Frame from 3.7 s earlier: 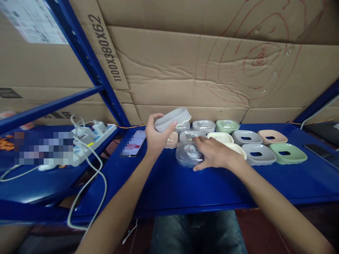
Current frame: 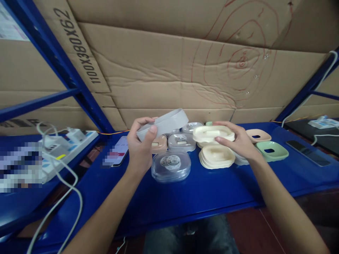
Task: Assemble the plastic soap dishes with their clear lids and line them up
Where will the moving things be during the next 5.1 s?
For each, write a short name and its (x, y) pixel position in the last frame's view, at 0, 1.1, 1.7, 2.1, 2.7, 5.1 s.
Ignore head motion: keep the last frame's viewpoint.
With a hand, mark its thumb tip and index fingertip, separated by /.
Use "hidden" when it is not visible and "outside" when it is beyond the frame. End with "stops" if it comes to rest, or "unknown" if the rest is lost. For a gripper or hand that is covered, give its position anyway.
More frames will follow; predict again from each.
gray soap dish shell: hidden (163, 124) (161, 126) (162, 127) (181, 138) (234, 124)
right hand: (212, 138)/(212, 125) (213, 144)/(206, 134) (211, 141)/(208, 138) (211, 142)/(209, 138) (193, 158)/(185, 123) (230, 125)/(226, 121)

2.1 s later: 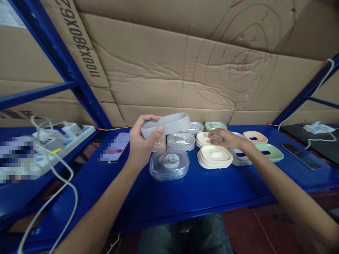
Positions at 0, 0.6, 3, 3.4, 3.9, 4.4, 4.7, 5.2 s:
gray soap dish shell: (166, 125) (184, 137) (233, 124) (234, 126) stops
green soap dish shell: (215, 126) (215, 126) (215, 126) (215, 126) (213, 124) (215, 113) (183, 126) (168, 139)
clear lid with sticker: (215, 124) (215, 124) (215, 124) (215, 124) (213, 123) (218, 112) (189, 121) (167, 131)
left hand: (163, 126)/(158, 120) (187, 152)/(176, 126) (187, 160)/(185, 149) (187, 159)/(185, 149) (188, 159)/(186, 149) (188, 152)/(186, 138) (190, 152)/(175, 115) (177, 143)/(173, 123)
right hand: (209, 142)/(207, 138) (192, 157)/(186, 122) (228, 126)/(225, 122) (213, 133)/(211, 121) (207, 130)/(212, 120) (211, 117)/(217, 109) (187, 136)/(188, 116) (178, 140)/(176, 120)

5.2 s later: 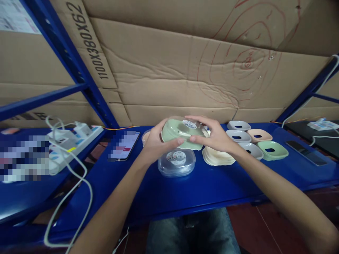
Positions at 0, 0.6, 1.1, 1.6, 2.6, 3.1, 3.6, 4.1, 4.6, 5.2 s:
green soap dish shell: (183, 135) (158, 117) (161, 118) (164, 121) (187, 132) (211, 109) (231, 111) (219, 124) stops
cream soap dish tray: hidden hidden hidden hidden (187, 130) (182, 133) (177, 125) (176, 124) (178, 126) (179, 127)
clear lid with sticker: (186, 127) (178, 154) stops
left hand: (185, 140)/(180, 122) (148, 110)/(151, 116) (154, 112)/(155, 116) (158, 114)/(158, 116) (180, 141)/(178, 118) (178, 136)/(175, 119) (170, 125)/(167, 121) (169, 125)/(166, 121) (173, 126)/(167, 122) (176, 128)/(169, 123)
right hand: (187, 137)/(183, 119) (180, 169)/(179, 141) (173, 173)/(173, 145) (172, 174)/(173, 146) (196, 138)/(191, 123) (230, 106)/(207, 106) (235, 116)/(233, 115) (223, 127)/(220, 124) (223, 127)/(215, 124) (217, 128)/(212, 127)

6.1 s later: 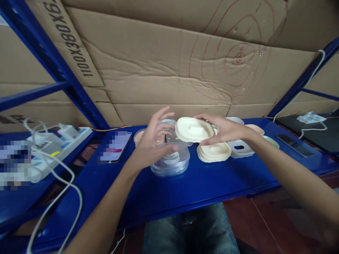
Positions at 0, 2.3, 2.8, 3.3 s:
cream soap dish tray: (195, 129) (210, 132) stops
left hand: (181, 149)/(171, 110) (165, 121)/(166, 121) (165, 122)/(166, 122) (161, 132)/(161, 124)

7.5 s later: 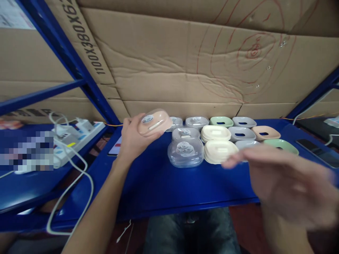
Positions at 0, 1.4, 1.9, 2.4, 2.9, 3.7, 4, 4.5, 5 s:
peach soap dish: (155, 123) (164, 122) (162, 122) (166, 124) (164, 123) (168, 125) stops
clear lid with sticker: (154, 120) (225, 112) (204, 121) (208, 123) (188, 146) (186, 145) (186, 145) (184, 148) (184, 148)
left hand: (163, 134)/(148, 116) (164, 122)/(155, 119) (162, 119)/(154, 120) (167, 122)/(158, 122) (164, 120)/(155, 122) (169, 123)/(160, 122) stops

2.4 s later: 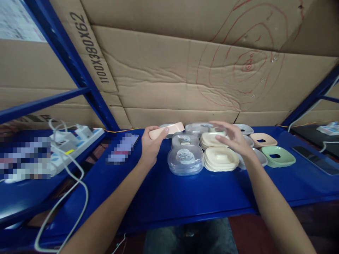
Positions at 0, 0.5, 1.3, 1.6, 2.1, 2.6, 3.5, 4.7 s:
peach soap dish: (166, 131) (164, 129) (168, 131) (168, 132) (168, 131) (169, 132) (169, 132) (191, 139)
clear lid with sticker: (208, 130) (188, 153) (186, 152) (186, 152) (184, 155) (184, 155) (185, 156) (188, 161)
left hand: (168, 128)/(159, 129) (165, 127)/(156, 128) (170, 130)/(161, 129) (170, 130)/(161, 129) (170, 130)/(161, 129) (170, 130)/(161, 129) (170, 130)/(162, 129) (193, 156)/(179, 124)
right hand: (213, 137)/(209, 124) (192, 168)/(185, 146) (193, 164)/(186, 145) (188, 166)/(183, 144) (188, 170)/(181, 147) (188, 169)/(181, 146) (189, 172)/(183, 143) (199, 153)/(201, 125)

